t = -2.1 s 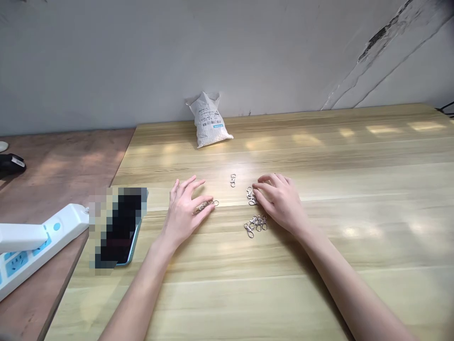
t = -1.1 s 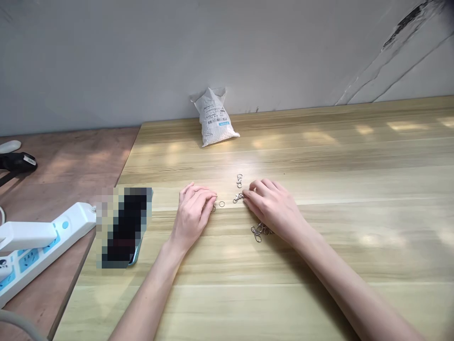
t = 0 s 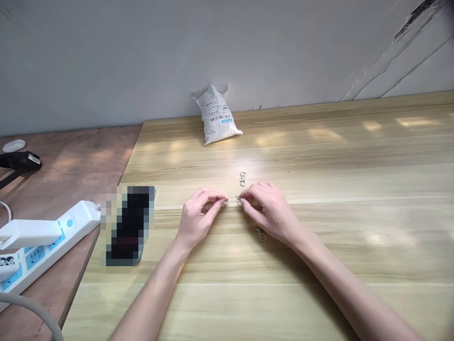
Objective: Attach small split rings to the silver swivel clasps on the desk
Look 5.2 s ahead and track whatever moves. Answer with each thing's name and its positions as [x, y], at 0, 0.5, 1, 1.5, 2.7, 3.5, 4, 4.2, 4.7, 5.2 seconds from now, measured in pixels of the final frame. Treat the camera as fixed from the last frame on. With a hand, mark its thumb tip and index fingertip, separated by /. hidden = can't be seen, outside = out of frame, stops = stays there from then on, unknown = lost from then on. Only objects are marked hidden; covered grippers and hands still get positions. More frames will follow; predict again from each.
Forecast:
silver swivel clasp: [240, 199] [232, 203] [232, 206] [234, 207] [232, 204] [234, 207] [233, 208] [231, 211] [234, 207] [233, 207]
left hand: [223, 201]/[225, 201] [224, 200]/[224, 201] [226, 203]/[225, 202] [228, 204]/[226, 204] [223, 205]/[227, 206] [224, 208]/[231, 206] [222, 206]/[228, 208] [225, 211]/[232, 212] [222, 208]/[228, 202] [221, 207]/[228, 202]
right hand: [245, 200]/[243, 203] [237, 208]/[236, 210] [237, 212]/[234, 215] [238, 211]/[234, 213] [243, 207]/[232, 203] [247, 206]/[240, 209] [245, 209]/[238, 210] [245, 215]/[234, 216] [250, 206]/[242, 208] [249, 205]/[241, 206]

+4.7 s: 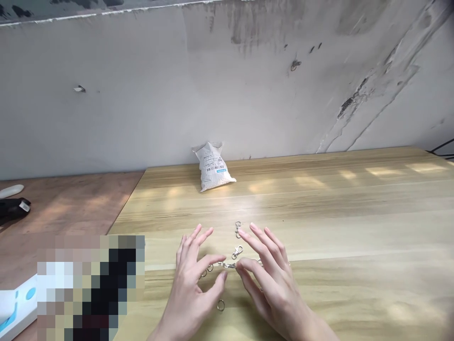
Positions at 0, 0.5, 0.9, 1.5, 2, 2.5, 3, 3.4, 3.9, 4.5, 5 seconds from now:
silver swivel clasp: [231, 266] [231, 265] [231, 265] [231, 264] [244, 235] [240, 230] stops
silver swivel clasp: [237, 252] [237, 252] [237, 252] [237, 252] [237, 252] [237, 262] [241, 259] [241, 258] [241, 258] [238, 267] [236, 276]
small split ring: [224, 265] [225, 264] [225, 264] [224, 264] [238, 234] stops
small split ring: [221, 305] [221, 305] [221, 305] [221, 305] [221, 305] [221, 305] [221, 305] [237, 304] [235, 295] [232, 284] [230, 289]
left hand: [218, 268]/[225, 260] [217, 266]/[225, 260] [216, 264]/[224, 263] [213, 265]/[223, 264] [203, 260]/[211, 259] [215, 268]/[218, 267] [223, 294]/[227, 296] [235, 283]/[235, 286] [231, 272]/[234, 275] [229, 269]/[234, 267] [219, 263]/[225, 265]
right hand: [248, 266]/[240, 269] [248, 264]/[238, 267] [247, 264]/[238, 268] [249, 264]/[237, 267] [255, 238]/[249, 235] [242, 257]/[240, 257] [243, 253]/[242, 256] [245, 251]/[243, 255] [243, 250]/[243, 253] [241, 260]/[238, 259] [240, 266]/[237, 265]

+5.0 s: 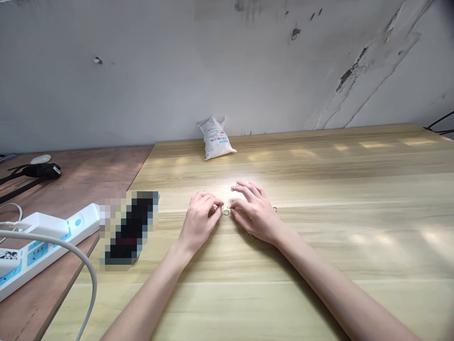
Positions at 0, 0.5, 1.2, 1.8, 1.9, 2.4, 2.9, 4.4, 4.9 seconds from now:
silver swivel clasp: [231, 209] [234, 203] [230, 208] [230, 208] [230, 207] [229, 208] [231, 206] [227, 211] [239, 192]
small split ring: [226, 212] [227, 213] [226, 207] [226, 208] [226, 207] [225, 206] [228, 206] [223, 210] [232, 193]
left hand: [219, 206]/[223, 208] [229, 215]/[228, 215] [225, 211]/[226, 212] [223, 209]/[227, 209] [223, 208]/[226, 209] [224, 208]/[225, 211] [225, 210]/[230, 213] [221, 208]/[224, 210] [219, 209]/[221, 208]
right hand: [235, 208]/[233, 209] [239, 204]/[237, 205] [235, 210]/[233, 211] [236, 209]/[232, 211] [237, 209]/[233, 210] [235, 210]/[232, 210] [236, 207]/[233, 207] [230, 216]/[228, 220] [250, 188]/[245, 184]

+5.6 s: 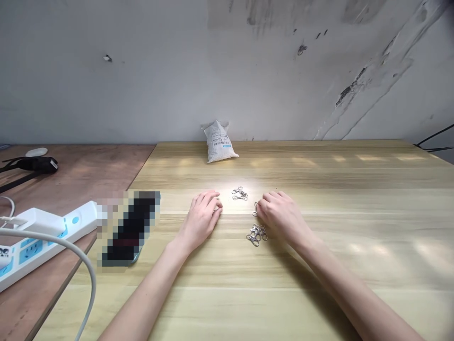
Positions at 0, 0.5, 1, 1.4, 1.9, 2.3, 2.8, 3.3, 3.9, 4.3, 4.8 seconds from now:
silver swivel clasp: [258, 204] [270, 197] [247, 217] [256, 207] [250, 210] [256, 212] [248, 209] [244, 214] [246, 213] stops
silver swivel clasp: [256, 214] [256, 214] [240, 225] stops
small split ring: hidden hidden hidden hidden hidden [229, 211] [236, 211] [237, 215] stops
left hand: [219, 209]/[221, 209] [219, 210]/[222, 210] [221, 210]/[221, 210] [220, 212]/[218, 213] [220, 216]/[219, 218] [228, 211]/[229, 217] [233, 214]/[236, 213] [234, 214]/[235, 216] stops
right hand: [261, 202]/[266, 213] [274, 195]/[272, 202] [249, 216]/[246, 224] [259, 204]/[253, 209] [254, 209]/[250, 213] [254, 208]/[254, 213] [252, 213]/[252, 215] [252, 215]/[247, 217] [254, 216]/[249, 218] stops

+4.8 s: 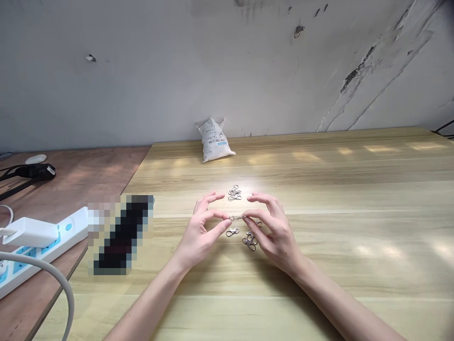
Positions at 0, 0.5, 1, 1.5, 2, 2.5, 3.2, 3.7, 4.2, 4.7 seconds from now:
right hand: [250, 218]/[244, 218] [249, 218]/[243, 220] [242, 217]/[240, 223] [246, 214]/[244, 220] [249, 213]/[246, 217] [247, 214]/[243, 215] [243, 224]/[234, 223] [247, 222]/[238, 220] [243, 223]/[235, 222] [246, 221]/[242, 222]

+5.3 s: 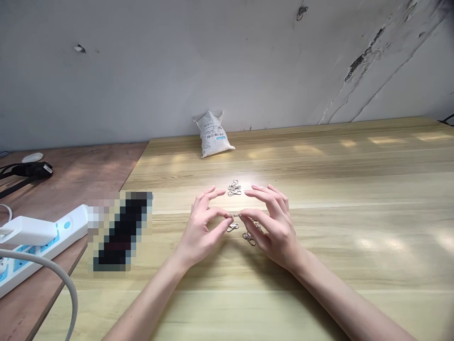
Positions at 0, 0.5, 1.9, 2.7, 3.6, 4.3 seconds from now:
silver swivel clasp: [238, 215] [236, 194] stops
silver swivel clasp: [233, 226] [233, 226] [235, 223] [240, 226] [242, 206] [243, 209]
small split ring: [233, 216] [230, 195] stops
small split ring: hidden hidden [216, 208] [218, 217] [228, 221] [228, 217]
left hand: [230, 219]/[231, 222] [229, 225]/[230, 221] [213, 209]/[215, 211] [215, 206]/[218, 209] [221, 215]/[221, 216] [224, 216]/[226, 220]
right hand: [247, 215]/[241, 216] [253, 198]/[247, 194] [239, 218]/[240, 225] [239, 222]/[237, 229] [246, 207]/[244, 213] [247, 210]/[244, 213]

